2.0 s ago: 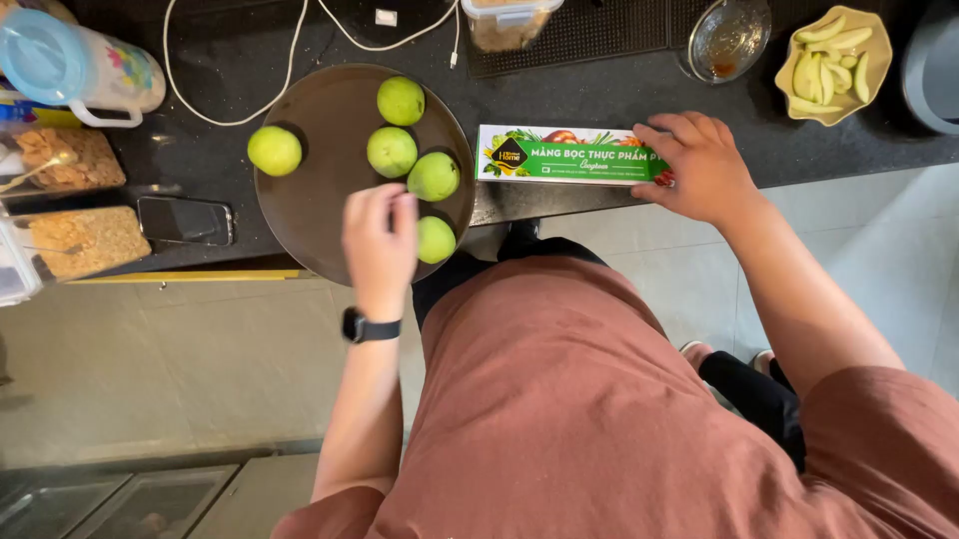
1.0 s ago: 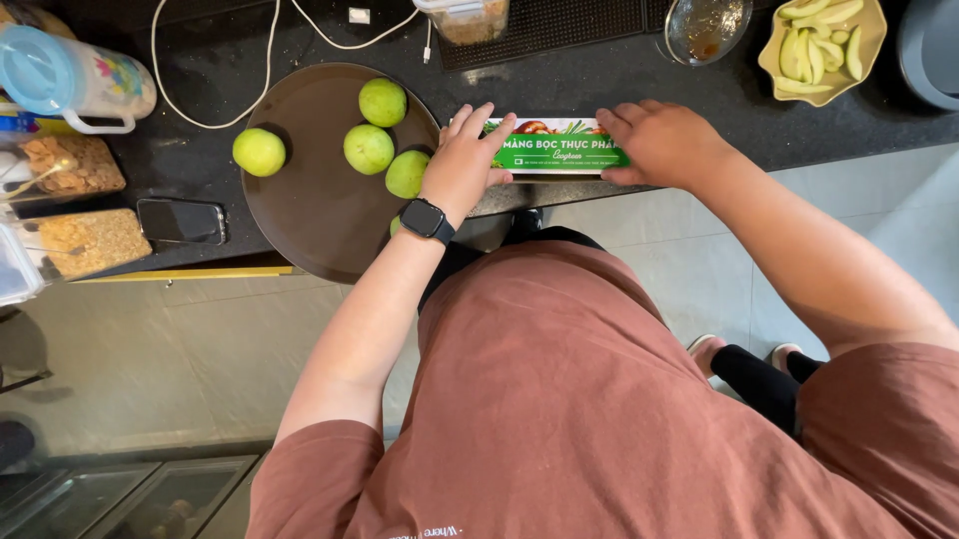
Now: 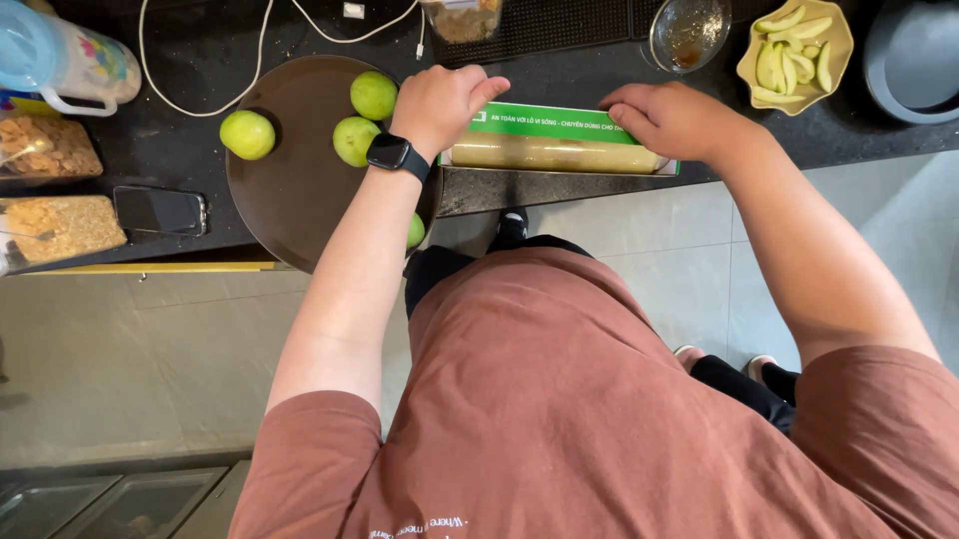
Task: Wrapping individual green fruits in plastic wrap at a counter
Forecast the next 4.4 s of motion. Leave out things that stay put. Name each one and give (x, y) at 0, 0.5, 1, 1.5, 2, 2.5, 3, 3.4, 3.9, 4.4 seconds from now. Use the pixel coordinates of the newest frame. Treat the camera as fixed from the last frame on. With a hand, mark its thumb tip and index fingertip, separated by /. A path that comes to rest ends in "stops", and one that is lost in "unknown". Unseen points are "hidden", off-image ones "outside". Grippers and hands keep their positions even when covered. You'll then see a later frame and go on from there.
roll of plastic wrap: (554, 156) (558, 143) (554, 137) (554, 160) (557, 175) (560, 175) (547, 172) (550, 173) (557, 174) (549, 170)
white cutter strip with blue slider: hidden (561, 116) (560, 127) (560, 138) (561, 152) (561, 154) (547, 150) (549, 149) (556, 149) (548, 147)
left hand: (506, 84)/(467, 103) (466, 17)/(477, 68) (514, 180)/(509, 147) (503, 169)/(501, 184) (533, 172)/(512, 154) (507, 141)/(509, 135) (483, 155)/(482, 143) (487, 144)/(488, 143) (498, 145)/(498, 140) (477, 178)/(465, 143)
right hand: (615, 112)/(603, 106) (646, 106)/(648, 96) (634, 95)/(666, 115) (647, 104)/(667, 126) (635, 110)/(667, 60) (607, 178)/(611, 176) (611, 165)/(616, 165) (617, 163)/(619, 165) (618, 159)/(618, 157) (616, 159)/(622, 156)

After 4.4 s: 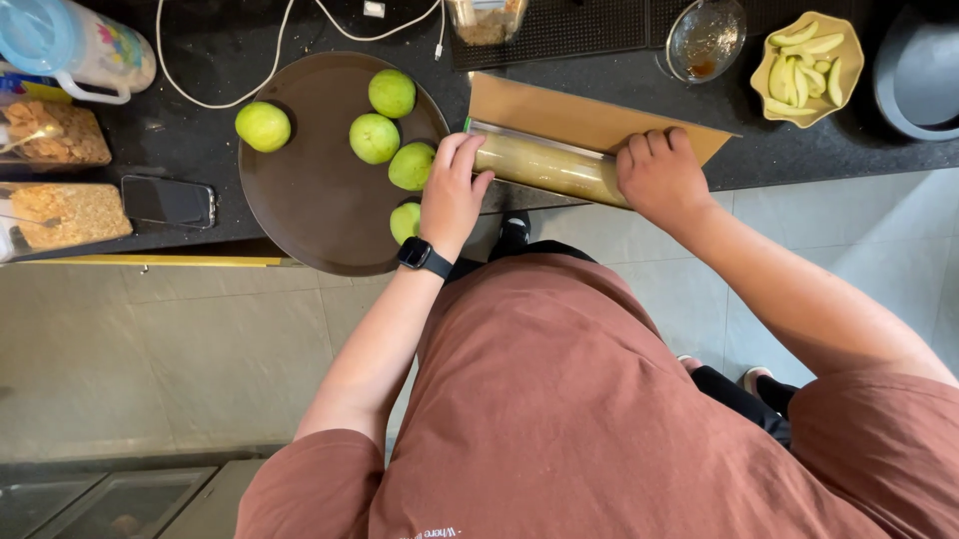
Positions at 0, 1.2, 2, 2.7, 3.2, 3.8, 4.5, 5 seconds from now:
white cutter strip with blue slider: (563, 147) (567, 191) (567, 196) stops
left hand: (491, 175)/(481, 140) (511, 191)/(502, 180) (492, 180)/(489, 181) (493, 186)/(498, 180) (495, 186)/(500, 183) (533, 197)/(535, 189) stops
right hand: (629, 161)/(636, 158) (634, 197)/(641, 193) (634, 215)/(638, 204) (665, 221)/(663, 223) (673, 227)/(662, 224) (676, 220)/(675, 221) stops

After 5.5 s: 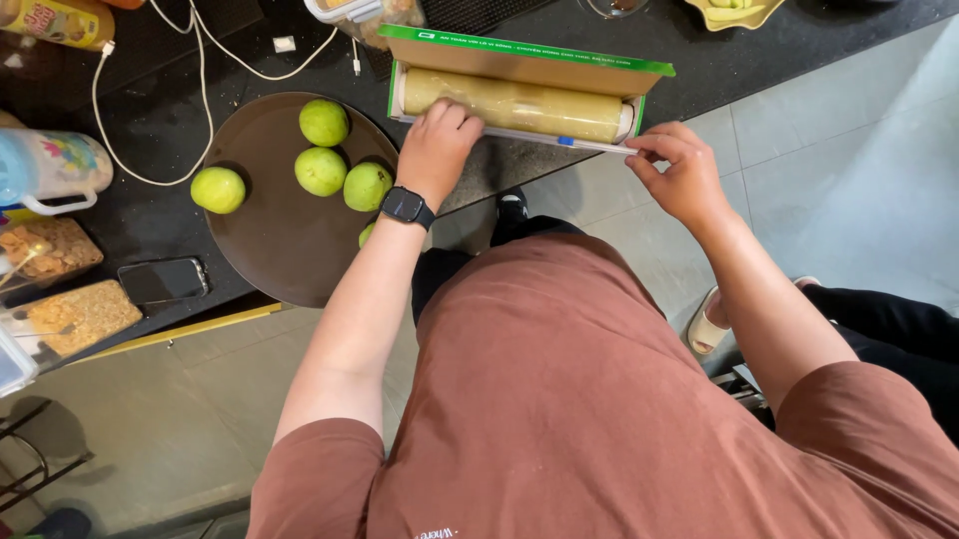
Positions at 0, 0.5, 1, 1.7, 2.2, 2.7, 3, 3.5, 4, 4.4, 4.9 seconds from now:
left hand: (471, 130)/(471, 130) (519, 137)/(516, 129) (478, 137)/(456, 101) (401, 131)/(391, 93) (441, 143)/(448, 118) (463, 138)/(473, 126) (466, 137)/(473, 131) (469, 143)/(463, 138) (508, 147)/(517, 130) stops
right hand: (630, 157)/(628, 142) (638, 145)/(637, 142) (631, 158)/(628, 141) (604, 155)/(608, 145) (605, 155)/(605, 137) (615, 155)/(612, 154) (618, 154)/(613, 155) (626, 151)/(625, 144) (627, 164)/(625, 162) (628, 167)/(617, 150) (602, 158)/(600, 143)

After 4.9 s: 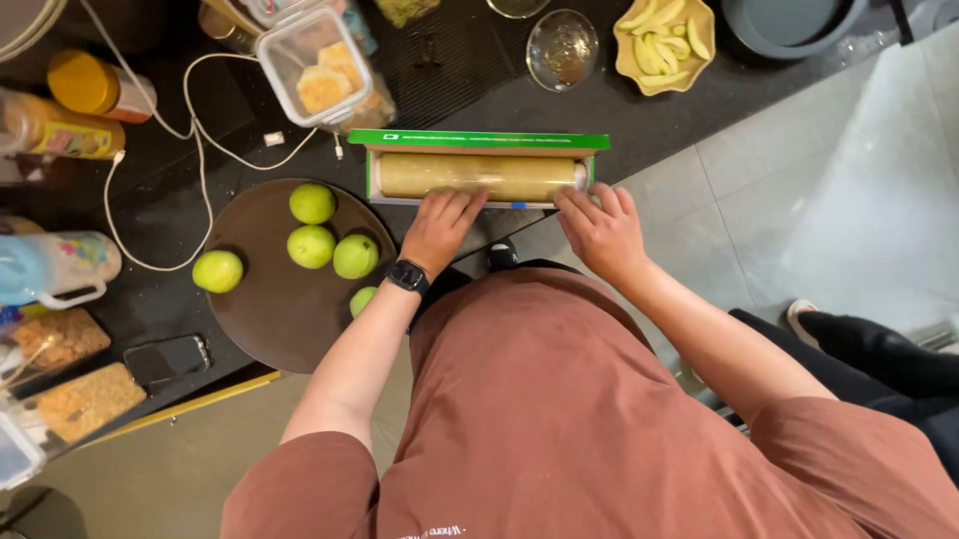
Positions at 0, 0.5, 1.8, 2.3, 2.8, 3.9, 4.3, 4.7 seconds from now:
left hand: (473, 212)/(484, 195) (468, 203)/(478, 189) (404, 162)/(413, 150) (420, 159)/(424, 149) (406, 173)/(415, 154) (425, 163)/(426, 158) (423, 164)/(417, 164) (416, 180)/(408, 179)
right hand: (562, 210)/(558, 198) (554, 208)/(541, 197) (550, 184)/(541, 163) (525, 180)/(517, 165) (518, 180)/(511, 164) (496, 166)/(491, 155) (482, 178)/(460, 151) (442, 194)/(428, 165)

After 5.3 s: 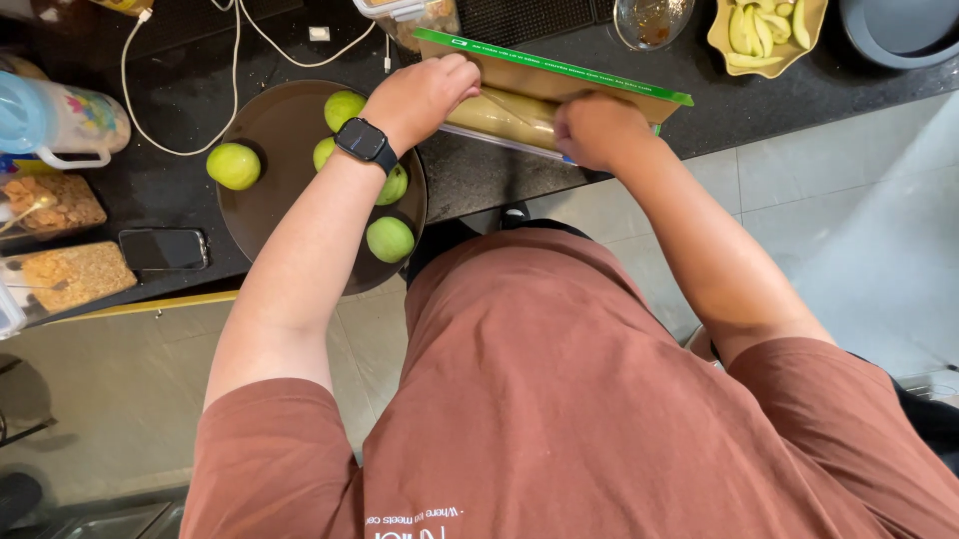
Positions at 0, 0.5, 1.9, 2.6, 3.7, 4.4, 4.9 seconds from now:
sheet of clear plastic wrap: (521, 105) (543, 92) (518, 143) (518, 143) (513, 146) (458, 90) (420, 147)
left hand: (478, 91)/(459, 90) (464, 77)/(464, 76) (477, 164)/(495, 187) (475, 157)/(476, 162) (419, 130)/(412, 131) (342, 56)/(365, 79) (261, 181)/(270, 167)
right hand: (572, 140)/(565, 145) (614, 102)/(622, 105) (551, 175)/(554, 154) (614, 164)/(620, 158) (589, 170)/(582, 152) (585, 52)/(574, 73) (474, 123)/(477, 117)

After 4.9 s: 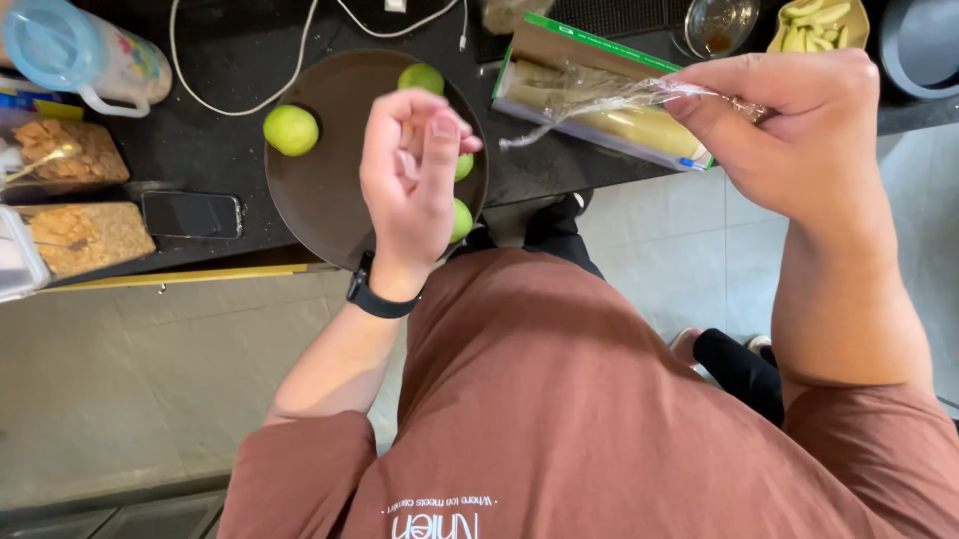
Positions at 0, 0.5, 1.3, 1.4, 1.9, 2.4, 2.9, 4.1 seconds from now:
sheet of clear plastic wrap: (614, 102) (614, 111) (601, 179) (604, 175) (607, 154) (606, 155) (620, 153) (589, 154)
round green fruit: (457, 222) (473, 205) (612, 168) (618, 168) (614, 162) (620, 160) (622, 176) (581, 174)
left hand: (462, 119)/(453, 110) (501, 209)/(479, 184) (599, 142)/(628, 153) (603, 148)/(629, 160) (592, 185)/(582, 179) (538, 163)/(540, 173) (655, 128)/(629, 149) (601, 176)/(589, 160)
right hand: (674, 83)/(678, 77) (629, 189)/(624, 175) (667, 206)/(642, 207) (658, 172)/(617, 179) (629, 138)/(616, 144) (635, 143)/(627, 145) (655, 151)/(634, 145) (701, 159)/(705, 144)

